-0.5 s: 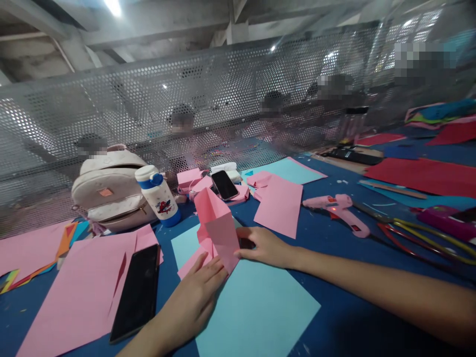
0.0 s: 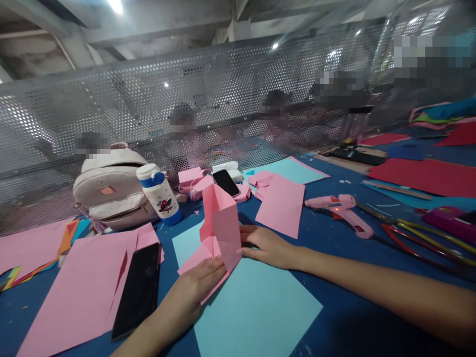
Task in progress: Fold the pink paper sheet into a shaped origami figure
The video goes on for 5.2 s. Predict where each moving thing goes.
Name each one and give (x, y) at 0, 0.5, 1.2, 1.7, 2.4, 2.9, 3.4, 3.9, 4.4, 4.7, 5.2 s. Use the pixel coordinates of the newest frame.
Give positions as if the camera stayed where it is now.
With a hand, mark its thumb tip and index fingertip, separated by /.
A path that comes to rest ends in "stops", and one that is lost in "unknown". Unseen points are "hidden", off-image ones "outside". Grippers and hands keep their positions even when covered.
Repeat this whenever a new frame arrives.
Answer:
folded pink paper: (217, 238) (219, 238) (218, 235) (220, 237) (222, 235) (221, 237) (222, 238) (221, 233) stops
pink hot glue gun: (341, 209) (341, 209) (341, 209) (341, 209) (341, 209) (353, 212) (291, 246) (253, 247) (255, 247) stops
left hand: (201, 289)/(235, 269) (199, 291)/(233, 267) (207, 283)/(219, 267) (197, 292)/(228, 264) (196, 293)/(226, 261) (195, 292)/(225, 263) (201, 289)/(223, 271) (204, 287)/(225, 279) (204, 286)/(225, 279) (205, 286)/(225, 277) (205, 283)/(225, 275)
right hand: (236, 253)/(236, 253) (236, 252)/(238, 248) (237, 246)/(244, 253) (238, 240)/(242, 253) (342, 225)/(352, 232) (357, 228)/(347, 222) (298, 264)/(297, 270) (257, 260)/(264, 267) (260, 257)/(264, 259) (260, 257)/(261, 257) (261, 256)/(260, 253)

